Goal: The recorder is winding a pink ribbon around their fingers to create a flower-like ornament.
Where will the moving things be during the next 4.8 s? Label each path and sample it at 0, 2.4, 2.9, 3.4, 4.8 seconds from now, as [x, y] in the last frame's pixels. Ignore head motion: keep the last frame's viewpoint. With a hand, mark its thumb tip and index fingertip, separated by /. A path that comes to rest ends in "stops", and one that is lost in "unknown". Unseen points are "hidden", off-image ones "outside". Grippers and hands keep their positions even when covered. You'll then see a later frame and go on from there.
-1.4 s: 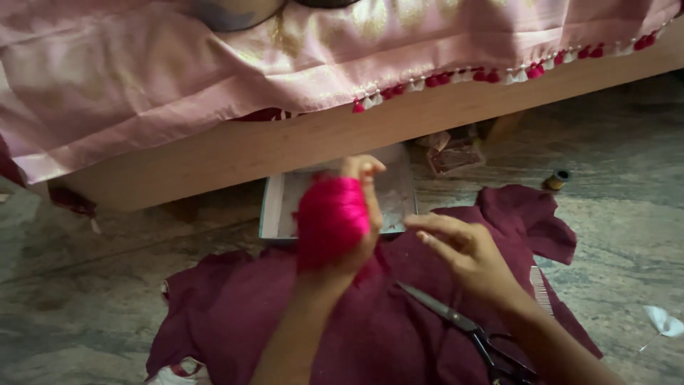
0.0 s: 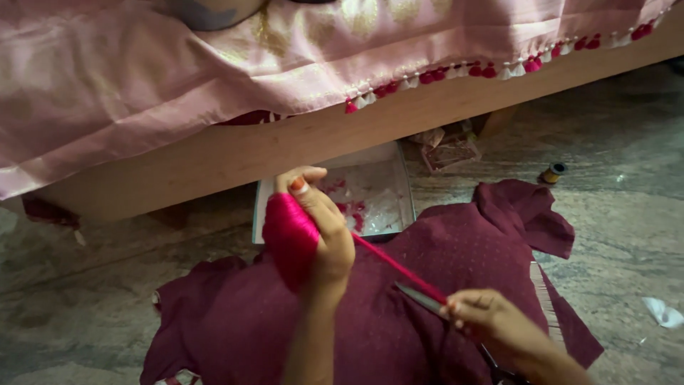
thick pink silk thread bundle: [291, 237] hidden [374, 301] [337, 297] [326, 272]
pink silk thread strand: [398, 267] [629, 246] [654, 303] stops
right hand: [454, 307]/[447, 313] [588, 271]/[595, 274] [456, 258]/[452, 245] [401, 301]/[406, 293] [416, 281]/[407, 246]

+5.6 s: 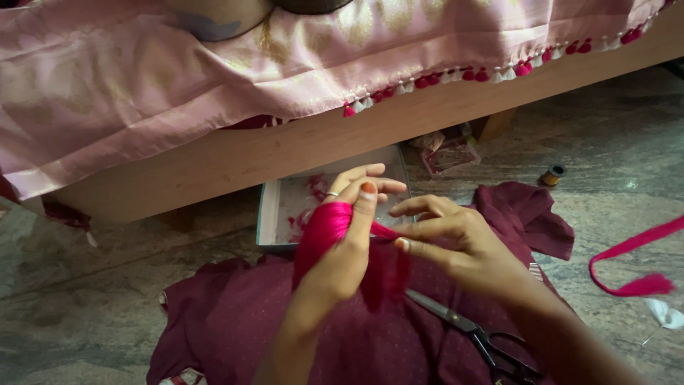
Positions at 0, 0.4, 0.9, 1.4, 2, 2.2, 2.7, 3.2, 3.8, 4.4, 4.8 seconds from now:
thick pink silk thread bundle: [324, 235] [324, 235] [324, 236] [319, 237] [313, 236] [310, 243] [316, 265] [274, 261] [275, 260] [333, 254] [335, 247]
pink silk thread strand: [384, 231] [383, 232] [386, 237] [379, 230] [377, 246] [390, 302] [373, 273] [359, 248] [378, 270] [398, 276] [409, 261]
left hand: [367, 183]/[393, 179] [368, 182]/[401, 190] [368, 182]/[399, 191] [360, 186]/[389, 191] [352, 192]/[387, 198] [359, 196]/[403, 201] [380, 210]/[393, 195] [282, 188]/[298, 175] [279, 187]/[295, 180] [383, 181]/[387, 174] [394, 177]/[404, 179]
right hand: [403, 250]/[387, 232] [401, 253]/[385, 234] [404, 245]/[382, 227] [392, 246]/[379, 244] [397, 272]/[384, 272] [433, 381]/[398, 364] [438, 292]/[440, 282] [415, 265]/[407, 268] [440, 305]/[433, 305] [398, 262]/[398, 254] [412, 259]/[401, 246]

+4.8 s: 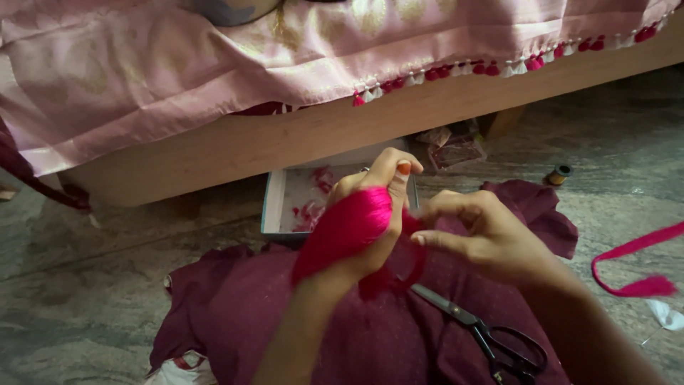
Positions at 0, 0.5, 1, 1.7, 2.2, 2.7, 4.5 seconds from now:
thick pink silk thread bundle: [346, 229] [344, 224] [342, 222] [325, 213] [357, 238] [305, 227] hidden
pink silk thread strand: [417, 246] [417, 219] [410, 219] [416, 244] [401, 238] [385, 232] [682, 299]
left hand: [407, 163]/[415, 166] [402, 159]/[413, 165] [395, 156]/[415, 172] [371, 145]/[392, 158] [408, 193]/[410, 185] [304, 165]/[325, 164] [341, 244]/[372, 247]
right hand: [419, 245]/[409, 233] [415, 242]/[406, 235] [418, 241]/[407, 240] [458, 317]/[445, 314] [396, 238]/[379, 234] [422, 268]/[413, 279] [623, 325]/[636, 335]

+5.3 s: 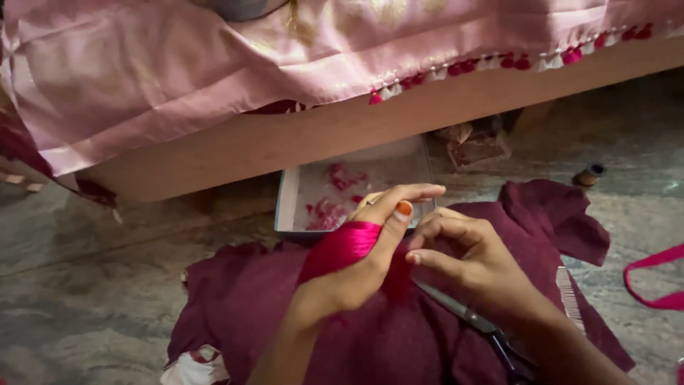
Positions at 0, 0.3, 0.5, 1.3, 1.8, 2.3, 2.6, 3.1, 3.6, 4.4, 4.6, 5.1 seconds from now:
thick pink silk thread bundle: [342, 249] [354, 234] [353, 230] [350, 221] [352, 219] [334, 215] [329, 232] [357, 257] [331, 247] [296, 240] [346, 254] [339, 234]
pink silk thread strand: hidden hidden hidden [411, 223] [418, 218] [406, 224] [416, 271] [407, 264] [399, 257] [418, 261] [431, 277] [409, 226]
left hand: [406, 202]/[438, 190] [419, 186]/[453, 181] [419, 182]/[451, 175] [406, 173]/[433, 166] [414, 171]/[440, 164] [367, 161]/[398, 153] [383, 172]/[419, 151] [422, 210]/[432, 172] [343, 178]/[360, 161] [302, 174]/[323, 161] [360, 187]/[379, 174] [375, 172]/[408, 161]
right hand: [413, 262]/[415, 257] [431, 242]/[417, 218] [417, 259]/[403, 237] [418, 243]/[412, 242] [411, 240]/[395, 216] [438, 246]/[422, 254] [445, 343]/[427, 331] [403, 260]/[383, 239] [420, 279]/[404, 284] [505, 295]/[492, 295] [475, 285]/[462, 256] [408, 247]/[397, 219]

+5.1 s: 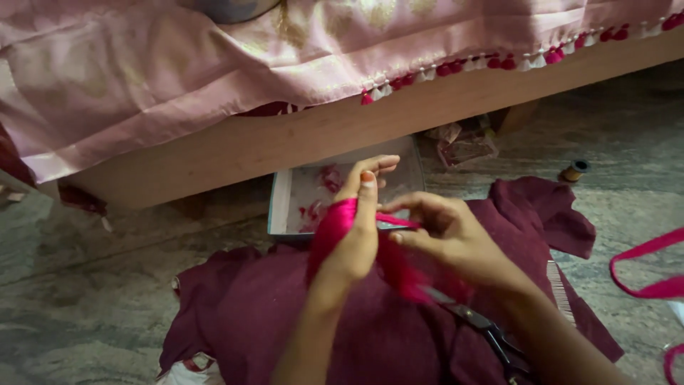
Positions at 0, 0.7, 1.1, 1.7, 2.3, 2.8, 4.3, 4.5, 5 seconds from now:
thick pink silk thread bundle: [332, 231] [337, 216] [341, 216] [336, 215] [334, 215] [334, 218] [329, 212] [321, 212] [295, 224]
pink silk thread strand: [398, 221] [403, 209] [405, 210] [397, 203] [394, 213] [390, 217] [390, 219] [392, 222] [385, 251]
left hand: [365, 171]/[394, 161] [374, 164]/[403, 154] [379, 163]/[410, 154] [373, 165]/[403, 158] [372, 165]/[402, 160] [372, 168]/[402, 164] [365, 164]/[394, 162] [353, 164]/[383, 163] [303, 154]/[315, 138]
right hand: [397, 242]/[387, 216] [397, 226]/[388, 219] [395, 227]/[385, 222] [404, 211]/[399, 211] [393, 231]/[388, 228] [395, 232]/[385, 203] [411, 233]/[400, 238] [431, 239]/[419, 246] [447, 298]/[440, 300]

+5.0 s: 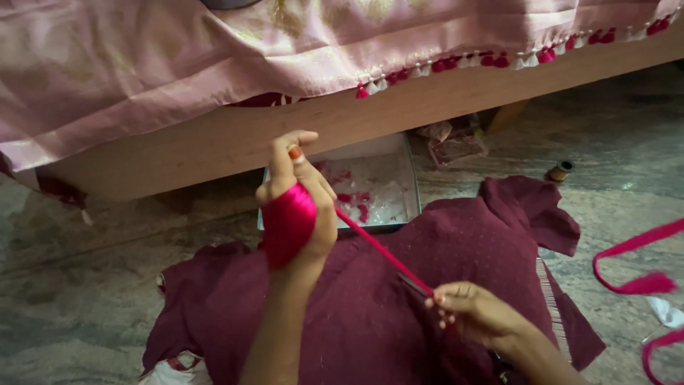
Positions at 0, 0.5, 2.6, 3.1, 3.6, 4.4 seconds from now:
thick pink silk thread bundle: [287, 222] [362, 251] hidden hidden [339, 256] [341, 235]
pink silk thread strand: [383, 251] hidden outside outside hidden hidden
left hand: [297, 151]/[310, 134] [386, 193]/[392, 179] unknown
right hand: [438, 299]/[431, 301] [404, 254]/[385, 229] outside [494, 254]/[494, 245] [384, 281]/[379, 258] [403, 261]/[395, 243]

